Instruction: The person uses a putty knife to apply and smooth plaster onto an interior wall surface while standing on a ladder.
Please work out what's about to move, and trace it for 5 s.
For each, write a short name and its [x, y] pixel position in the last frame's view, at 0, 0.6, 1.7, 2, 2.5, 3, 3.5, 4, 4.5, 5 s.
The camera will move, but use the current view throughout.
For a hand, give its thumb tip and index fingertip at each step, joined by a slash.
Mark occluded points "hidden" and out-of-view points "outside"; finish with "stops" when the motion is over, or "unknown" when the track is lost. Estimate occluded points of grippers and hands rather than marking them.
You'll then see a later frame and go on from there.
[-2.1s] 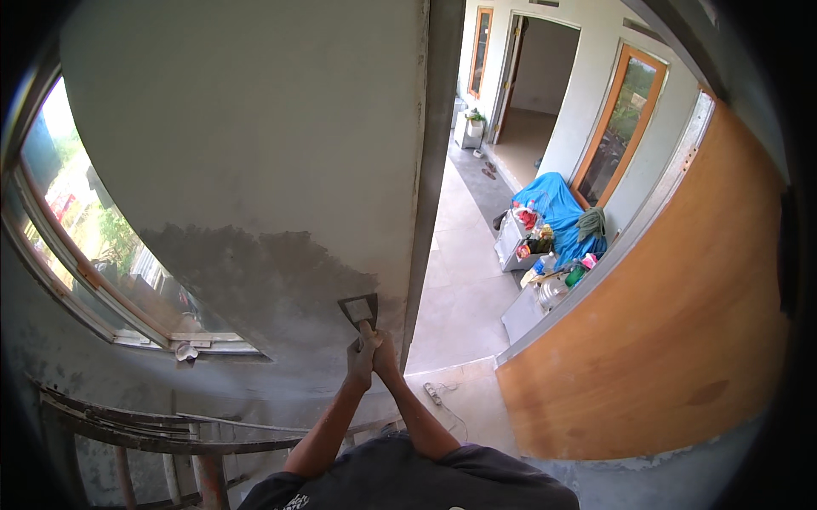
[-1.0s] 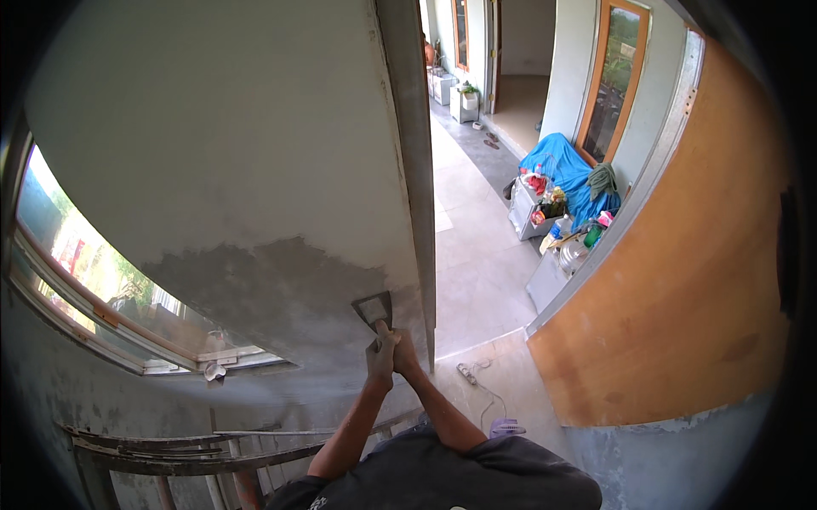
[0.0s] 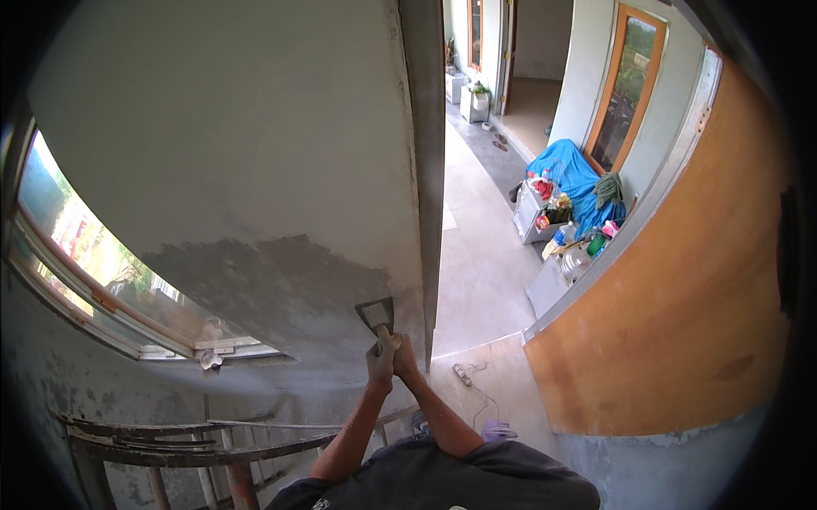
metal putty knife: [379, 319] [381, 310] [378, 290] [380, 302] [381, 302] [391, 327] [392, 361] [417, 359] [422, 375] [401, 320]
left hand: [395, 340]/[396, 340] [399, 329]/[400, 329] [396, 319]/[400, 318] [398, 324]/[402, 324] [399, 324]/[403, 324] [405, 343]/[412, 348] [406, 373]/[417, 379] [411, 396]/[426, 402] [411, 399]/[431, 417] [391, 361]/[413, 372]
right hand: [379, 330]/[380, 346] [381, 320]/[384, 338] [379, 308]/[381, 326] [380, 314]/[383, 333] [383, 312]/[384, 333] [388, 344]/[393, 351] [395, 369]/[398, 383] [417, 380]/[417, 386] [426, 391]/[416, 400] [394, 347]/[391, 354]

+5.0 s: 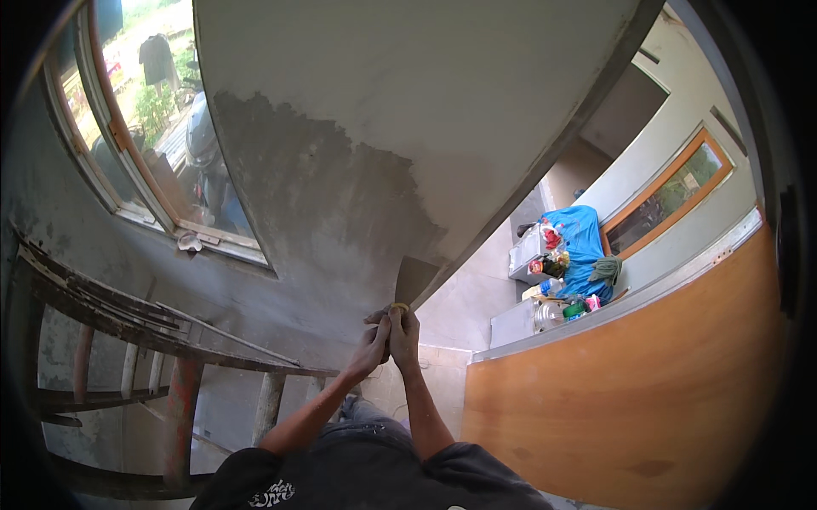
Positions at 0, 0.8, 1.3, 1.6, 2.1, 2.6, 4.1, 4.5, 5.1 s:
metal putty knife: [410, 286] [382, 274] [370, 278] [369, 271] [374, 268] [374, 262] [377, 263] [381, 263] [380, 255]
left hand: [384, 319]/[395, 338] [375, 317]/[371, 302] [364, 319]/[354, 302] [367, 312]/[355, 296] [372, 303]/[360, 287] [374, 300]/[362, 284] [383, 299]/[368, 285] stops
right hand: [393, 307]/[385, 312] [384, 290]/[375, 294] [379, 292]/[375, 292] [376, 291]/[371, 292] [375, 287]/[367, 291] [378, 280]/[370, 287] [378, 283]/[371, 286] [385, 280]/[374, 284] [385, 277]/[376, 281]

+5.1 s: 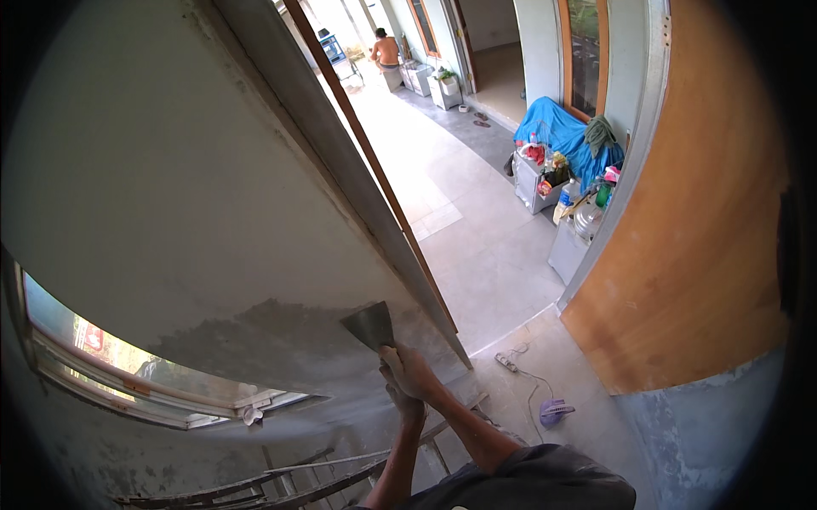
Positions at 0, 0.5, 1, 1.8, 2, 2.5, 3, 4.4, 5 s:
metal putty knife: [374, 330] [385, 330] [391, 340] [395, 315] [414, 330] [416, 329] [416, 325] [420, 326] [425, 325]
left hand: [403, 359]/[391, 354] [407, 359]/[396, 353] [408, 362]/[397, 357] [432, 340]/[410, 330] [431, 353]/[424, 348] [431, 361]/[438, 356] [431, 349]/[445, 355] [429, 345]/[438, 358] [434, 342]/[448, 356]
right hand: [383, 351]/[385, 356] [391, 348]/[391, 356] [398, 358]/[398, 363] [405, 336]/[407, 343] [418, 346]/[420, 354] [426, 345]/[422, 355] [444, 344]/[426, 354] [440, 351]/[426, 359] [447, 347]/[433, 354]

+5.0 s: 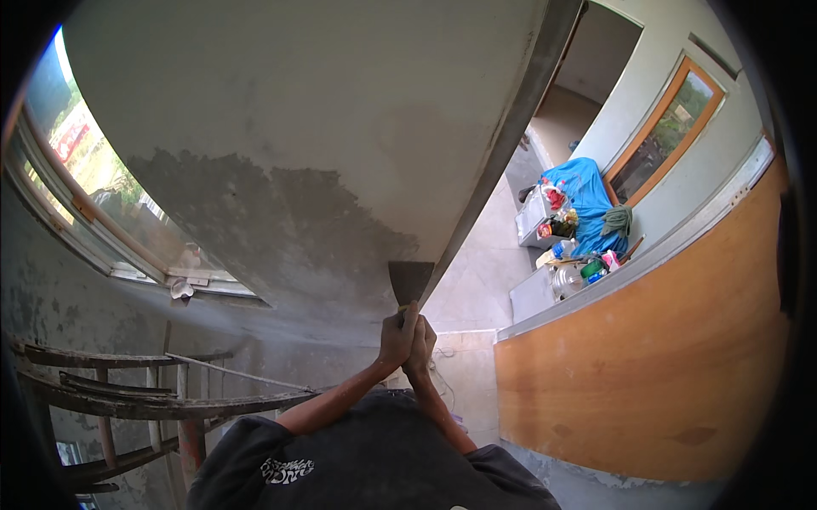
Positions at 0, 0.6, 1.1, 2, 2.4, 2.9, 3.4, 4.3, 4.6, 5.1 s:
left hand: [413, 306]/[415, 326] [421, 305]/[427, 325] [416, 304]/[417, 322] [418, 303]/[421, 321] [424, 301]/[427, 320] [401, 299]/[398, 311] [410, 300]/[409, 313] [422, 305]/[423, 320] stops
right hand: [418, 317]/[401, 317] [431, 315]/[415, 317] [419, 313]/[402, 315] [426, 311]/[409, 318] [432, 309]/[417, 318] [400, 305]/[381, 310] [413, 303]/[395, 307] [426, 308]/[408, 313] stops

